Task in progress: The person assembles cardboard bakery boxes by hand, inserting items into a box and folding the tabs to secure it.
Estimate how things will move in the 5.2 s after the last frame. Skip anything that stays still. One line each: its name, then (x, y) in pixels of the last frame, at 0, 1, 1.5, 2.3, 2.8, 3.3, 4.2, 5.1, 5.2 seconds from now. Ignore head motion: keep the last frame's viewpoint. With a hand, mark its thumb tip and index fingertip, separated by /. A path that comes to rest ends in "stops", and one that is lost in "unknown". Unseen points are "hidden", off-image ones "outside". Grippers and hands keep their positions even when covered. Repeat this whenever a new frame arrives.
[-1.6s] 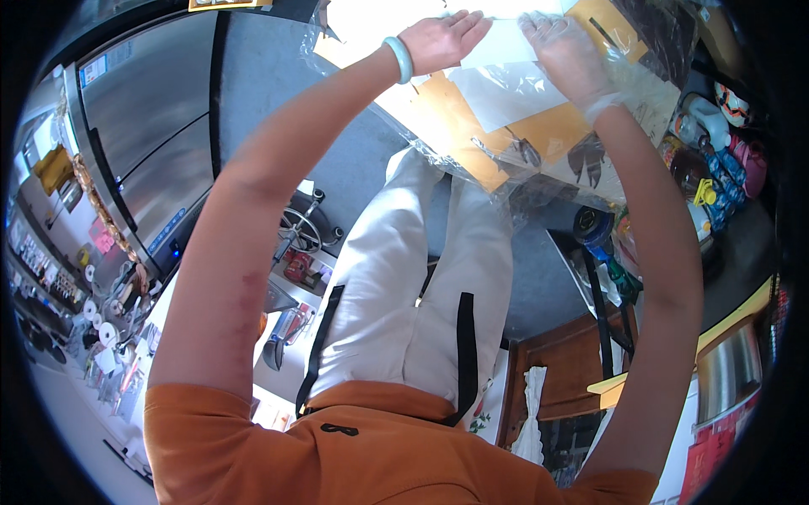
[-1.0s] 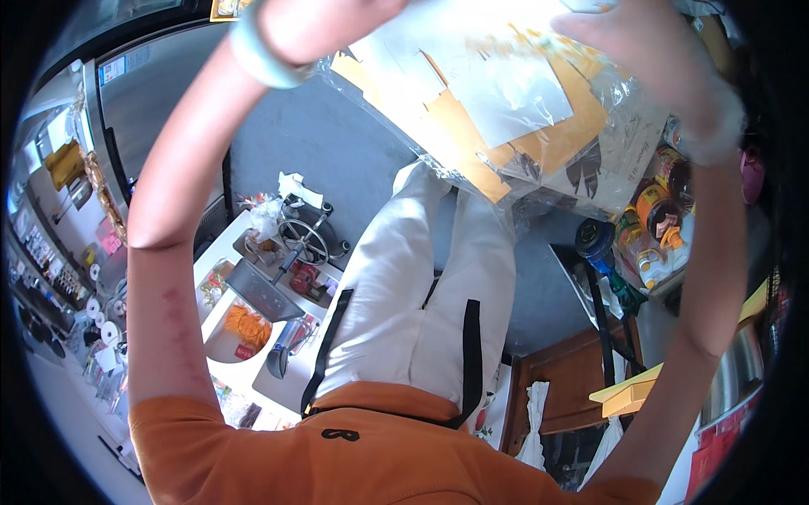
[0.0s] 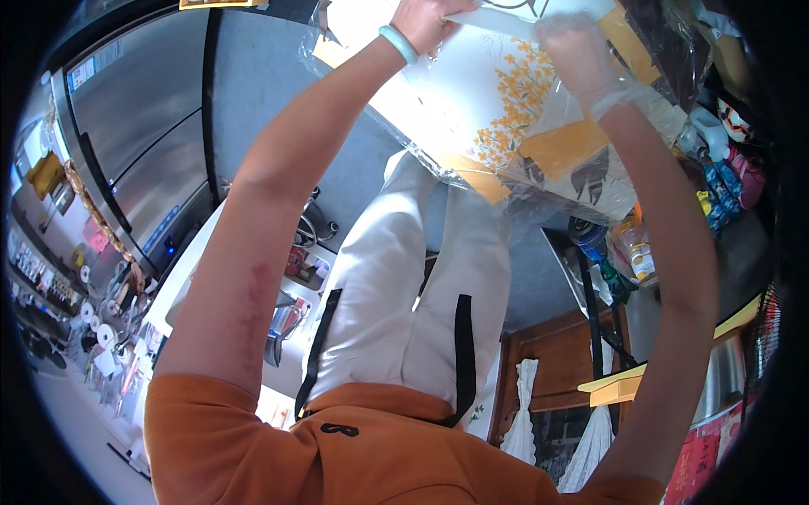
floral printed cardboard insert: (474, 91) (496, 59) (495, 76) (511, 88) (518, 97) (486, 401) hidden hidden hidden
left hand: (459, 24)/(472, 8) (470, 48)/(456, 15) (460, 51)/(466, 37) (476, 115)/(473, 54) (455, 106)/(455, 83) (442, 392)/(433, 369) unknown
right hand: (552, 35)/(549, 36) (593, 36)/(592, 20) (619, 70)/(625, 44) (578, 135)/(579, 87) (584, 130)/(584, 115) (553, 390)/(555, 389) unknown

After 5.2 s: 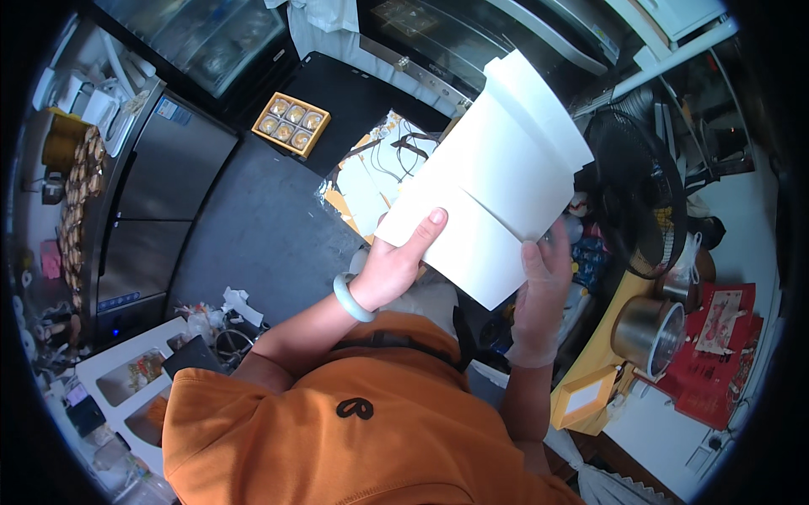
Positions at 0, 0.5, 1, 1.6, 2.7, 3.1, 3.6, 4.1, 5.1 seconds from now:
floral printed cardboard insert: (493, 181) (469, 295) (469, 275) (426, 323) (488, 264) (543, 349) (584, 412) (594, 407) (578, 380)
left hand: (440, 214)/(450, 196) (396, 295)/(403, 275) (392, 337)/(393, 330) (390, 352)/(408, 327) (405, 209)/(423, 213) (524, 347)/(522, 334) (578, 410)/(570, 401) (584, 415)/(576, 420) (574, 380)/(567, 378)
right hand: (528, 242)/(560, 213) (488, 324)/(496, 311) (462, 360)/(456, 347) (464, 338)/(482, 315) (522, 308)/(527, 301) (552, 383)/(553, 383) (590, 431)/(589, 430) (603, 408)/(608, 403) (580, 390)/(583, 389)

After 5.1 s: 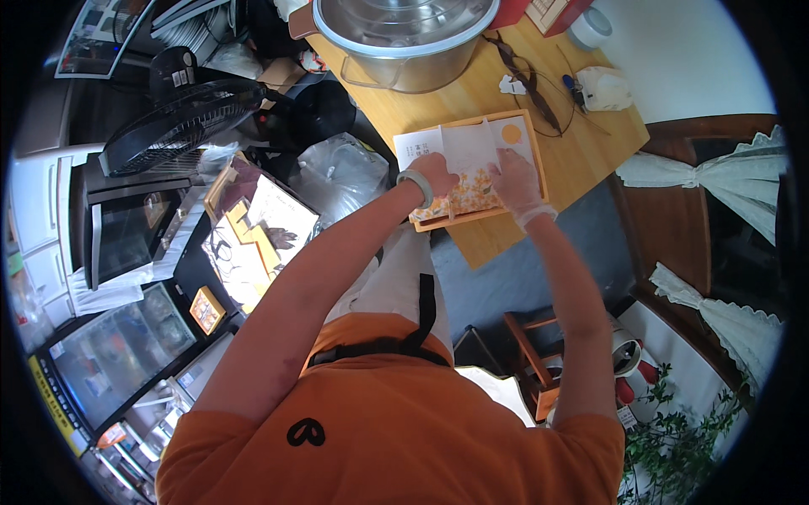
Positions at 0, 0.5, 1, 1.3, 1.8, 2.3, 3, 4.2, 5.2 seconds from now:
left hand: (456, 178)/(442, 191) (460, 179)/(444, 185) (459, 189)/(442, 194) (461, 193)/(443, 198) (462, 189)/(454, 201) (461, 188)/(453, 203) (464, 210)/(455, 215) (455, 163)/(447, 170) (443, 191)/(437, 172)
right hand: (495, 164)/(500, 156) (491, 160)/(497, 160) (490, 154)/(498, 155) (492, 156)/(498, 161) (495, 184)/(503, 192) (496, 181)/(505, 192) (496, 186)/(506, 196) (484, 139)/(494, 149) (463, 177)/(470, 171)

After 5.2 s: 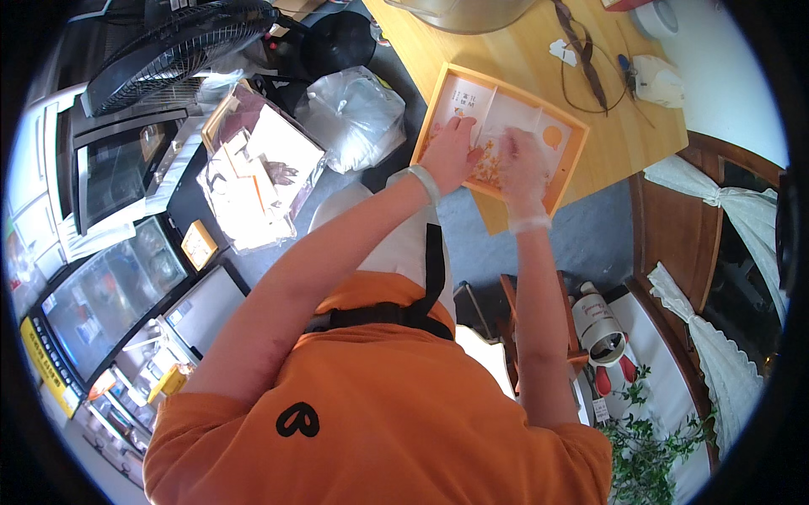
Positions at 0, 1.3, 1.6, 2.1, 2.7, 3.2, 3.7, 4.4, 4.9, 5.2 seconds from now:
white slotted divider strip: hidden hidden hidden hidden (247, 226) (281, 212) (317, 321) (365, 377) (364, 358) (356, 357)
left hand: (476, 148)/(474, 125) (294, 260)/(293, 255) (270, 242)/(262, 243) (266, 242)/(267, 244) (263, 243)/(267, 242) (239, 245)/(224, 245) (292, 329)/(284, 306) (340, 390)/(344, 382) (345, 351)/(346, 342) (335, 356)/(338, 350)
right hand: (502, 137)/(510, 132) (353, 234)/(352, 234) (287, 200)/(288, 199) (263, 228)/(264, 227) (260, 226)/(263, 226) (293, 211)/(296, 208) (358, 302)/(358, 297) (420, 391)/(410, 384) (398, 363)/(395, 355) (396, 370)/(379, 356)

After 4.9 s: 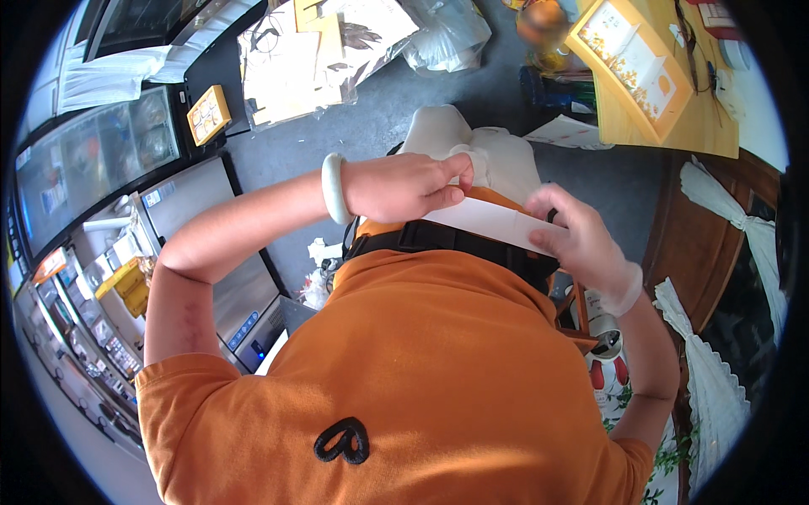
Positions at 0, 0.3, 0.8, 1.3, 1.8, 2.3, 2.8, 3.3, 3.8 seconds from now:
white slotted divider strip: (483, 218) (478, 211) (478, 196) (600, 210) (690, 264) (673, 95) (632, 61) (631, 62) (656, 70)
left hand: (459, 201)/(460, 189) (443, 204)/(458, 191) (421, 183)/(431, 172) (573, 206)/(576, 193) (667, 258)/(675, 246) (654, 73)/(652, 60) (609, 42)/(609, 42) (608, 46)/(605, 42) (650, 44)/(663, 15)
right hand: (531, 234)/(531, 220) (524, 245)/(513, 214) (508, 228)/(513, 224) (606, 220)/(611, 220) (694, 279)/(708, 282) (693, 132)/(691, 125) (657, 94)/(650, 87) (654, 92)/(648, 87) (678, 117)/(673, 119)

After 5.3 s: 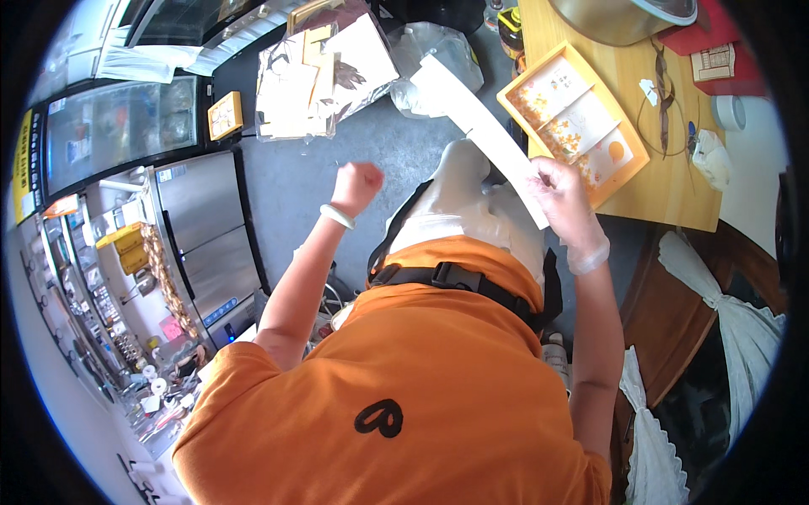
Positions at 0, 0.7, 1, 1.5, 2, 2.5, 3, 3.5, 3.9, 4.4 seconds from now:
white slotted divider strip: (487, 133) (524, 165) (539, 159) (517, 166) (557, 142) (583, 124) stops
left hand: (377, 187)/(378, 183) (494, 148)/(495, 141) (519, 136)/(518, 132) (490, 141)/(497, 146) (532, 117)/(535, 117) (558, 102)/(566, 105) (559, 109)/(560, 105) (561, 112)/(560, 107) (561, 111)/(558, 104) (557, 105)/(551, 98)
right hand: (526, 180)/(529, 189) (549, 191)/(551, 186) (556, 194)/(559, 197) (525, 183)/(528, 184) (573, 171)/(576, 162) (595, 152)/(598, 152) (597, 153)/(596, 155) (599, 162)/(597, 156) (598, 161)/(597, 156) (604, 165)/(605, 164)

